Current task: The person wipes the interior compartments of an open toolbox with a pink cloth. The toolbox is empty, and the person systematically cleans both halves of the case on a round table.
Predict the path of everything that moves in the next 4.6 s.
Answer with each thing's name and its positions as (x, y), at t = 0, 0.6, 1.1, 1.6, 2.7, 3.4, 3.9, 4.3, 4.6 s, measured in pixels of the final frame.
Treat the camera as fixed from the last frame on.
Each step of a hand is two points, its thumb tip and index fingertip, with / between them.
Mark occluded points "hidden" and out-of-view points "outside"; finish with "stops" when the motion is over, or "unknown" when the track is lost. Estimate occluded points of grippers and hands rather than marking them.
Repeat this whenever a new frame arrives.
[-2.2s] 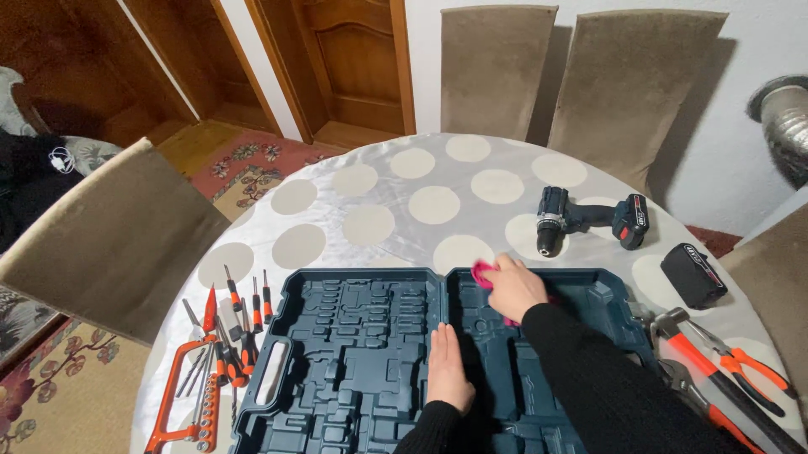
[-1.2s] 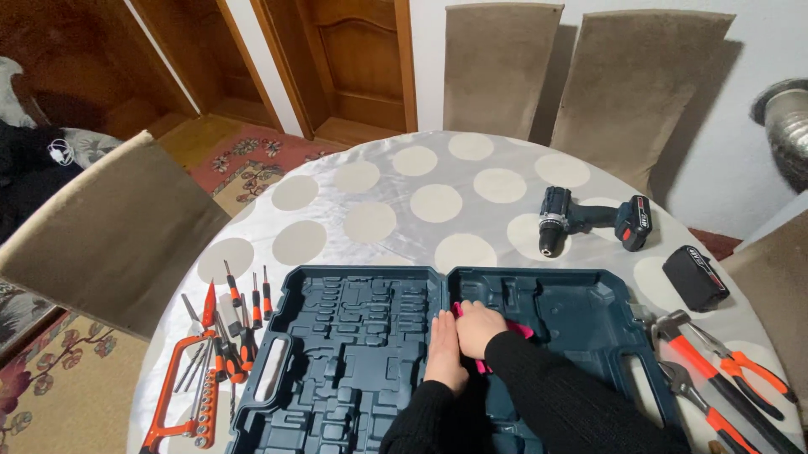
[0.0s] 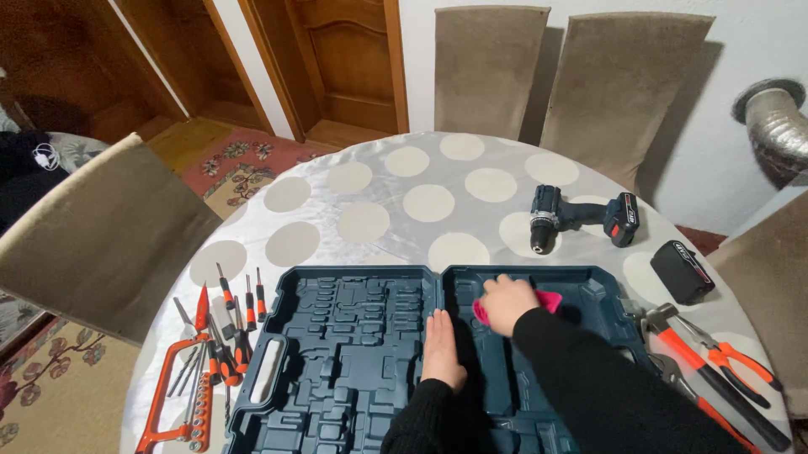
pink cloth: (515, 305) (487, 304) (510, 310) (535, 378) (554, 397) (485, 393) (625, 326) (608, 334) (605, 367)
left hand: (452, 364)/(443, 314) (450, 364)/(442, 314) (448, 364)/(441, 313) (448, 365)/(443, 313) (449, 362)/(442, 313) (442, 370)/(441, 332) (441, 370)/(441, 333) (438, 378)/(441, 332) (441, 377)/(443, 332)
right hand: (490, 310)/(490, 308) (465, 316)/(455, 306) (513, 329)/(496, 315) (552, 396)/(529, 381) (541, 418)/(523, 401) (496, 420)/(473, 407) (633, 334)/(622, 316) (629, 357)/(607, 335) (622, 378)/(603, 372)

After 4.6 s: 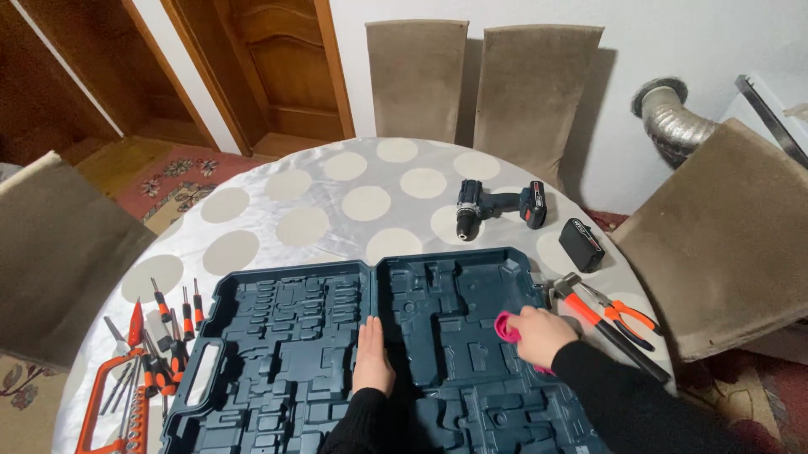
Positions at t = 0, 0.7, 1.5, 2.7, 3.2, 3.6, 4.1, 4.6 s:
pink cloth: (511, 330) (484, 316) (429, 333) outside outside (466, 442) (376, 354) (366, 267)
left hand: (377, 362)/(376, 319) (376, 362)/(376, 317) (378, 362)/(377, 327) outside outside (454, 448)/(448, 430) (378, 369)/(362, 339) (384, 298)/(360, 271)
right hand: (524, 338)/(512, 335) (490, 350)/(483, 320) (438, 358)/(430, 326) outside outside outside/(460, 448) (376, 374)/(378, 370) (364, 280)/(369, 279)

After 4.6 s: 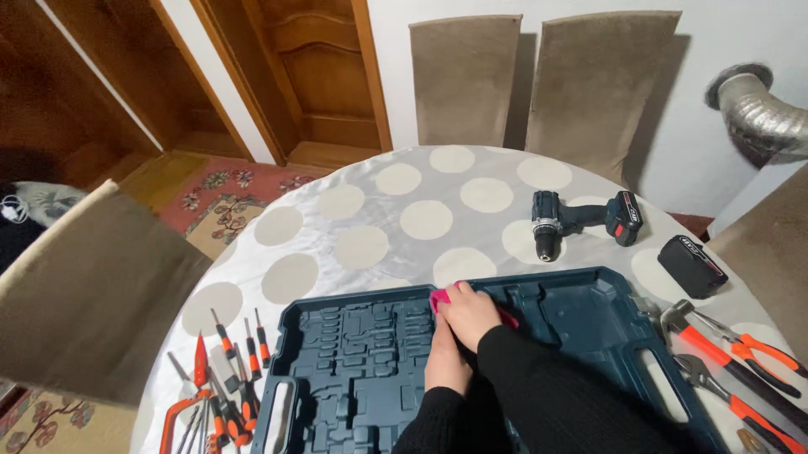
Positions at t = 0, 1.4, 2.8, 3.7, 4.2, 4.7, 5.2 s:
pink cloth: (444, 300) (508, 285) (620, 316) outside (650, 427) outside outside
left hand: (474, 340)/(441, 306) (454, 355)/(455, 309) (455, 351)/(452, 306) (453, 417)/(458, 367) outside/(450, 404) outside/(450, 413) outside/(449, 413)
right hand: (444, 315)/(448, 313) (511, 310)/(499, 293) (652, 333)/(622, 329) outside/(695, 451) outside/(644, 419) outside outside

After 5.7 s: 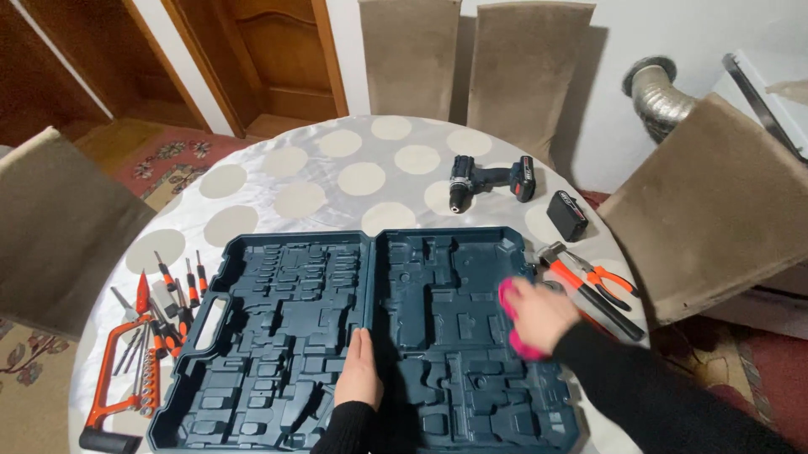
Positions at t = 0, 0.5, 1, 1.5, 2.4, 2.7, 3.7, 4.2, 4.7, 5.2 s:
pink cloth: (515, 315) (498, 297) (515, 353) (432, 327) (336, 436) (260, 441) (156, 375) (176, 392) (183, 420) (171, 346)
open dark teal toolbox: (367, 334) (368, 333) (376, 333) (383, 334) (423, 324) stops
left hand: (365, 373)/(364, 331) (364, 374)/(363, 328) (367, 378)/(363, 330) (368, 362)/(354, 337) (190, 385)/(190, 350) (193, 381)/(195, 355) (133, 364)/(180, 366) (186, 375)/(196, 350) (190, 382)/(206, 348) (178, 361)/(190, 333)
right hand: (518, 326)/(510, 294) (493, 273)/(498, 272) (492, 338)/(497, 337) (429, 313)/(407, 302) outside/(328, 432) outside/(253, 434) (157, 401)/(150, 374) (178, 397)/(172, 370) (178, 385)/(181, 395) (175, 359)/(159, 336)

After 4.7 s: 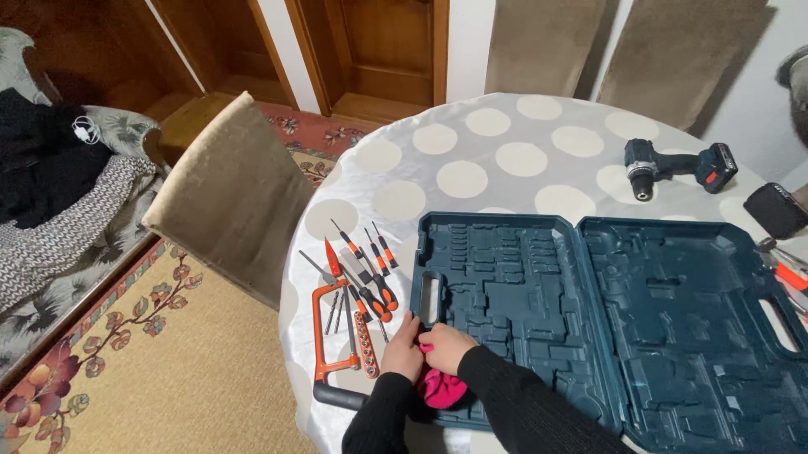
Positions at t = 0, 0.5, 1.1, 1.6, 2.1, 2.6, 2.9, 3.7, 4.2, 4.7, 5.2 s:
pink cloth: (439, 382) (422, 310) (447, 250) (450, 273) (445, 221) (450, 226) (488, 228) (500, 204) (570, 241) (598, 349) (545, 264)
left hand: (412, 346)/(417, 316) (416, 326)/(418, 300) (440, 283)/(423, 257) (446, 284)/(427, 253) (441, 262)/(432, 237) (435, 248)/(428, 224) (436, 251)/(429, 224) (505, 232)/(500, 207) (571, 241)/(566, 219) (589, 349)/(591, 333) (533, 283)/(535, 258)
right hand: (429, 348)/(429, 358) (429, 323)/(409, 300) (454, 250)/(440, 233) (442, 262)/(447, 267) (472, 226)/(438, 214) (458, 229)/(455, 227) (501, 233)/(494, 228) (511, 212)/(511, 215) (571, 233)/(578, 239) (597, 357)/(582, 339) (556, 264)/(540, 252)

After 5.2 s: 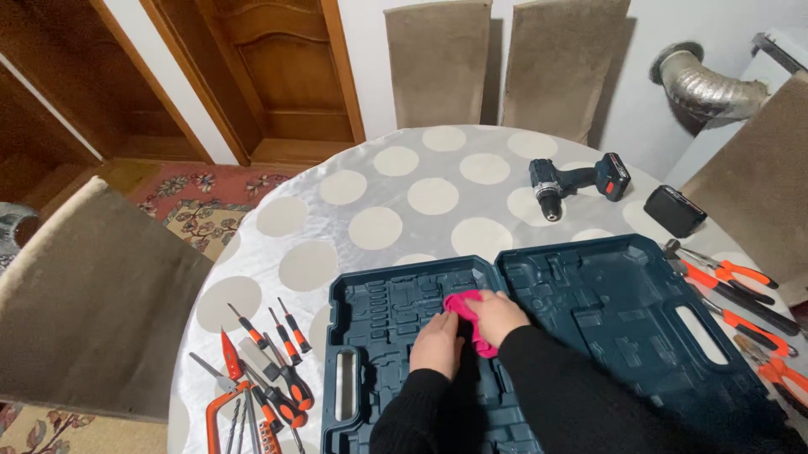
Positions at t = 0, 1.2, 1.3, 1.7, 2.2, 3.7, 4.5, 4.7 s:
pink cloth: (470, 315) (373, 370) (386, 366) (433, 365) (422, 314) (414, 296) (386, 288) (406, 281)
left hand: (458, 343)/(456, 314) (362, 396)/(357, 358) (374, 385)/(372, 349) (412, 371)/(406, 348) (409, 364)/(408, 337) (424, 342)/(419, 307) (402, 324)/(390, 299) (420, 314)/(409, 292)
right hand: (480, 315)/(463, 302) (379, 386)/(365, 369) (387, 386)/(386, 375) (446, 374)/(432, 363) (419, 302)/(426, 297) (424, 303)/(431, 305) (395, 297)/(400, 295) (413, 290)/(417, 291)

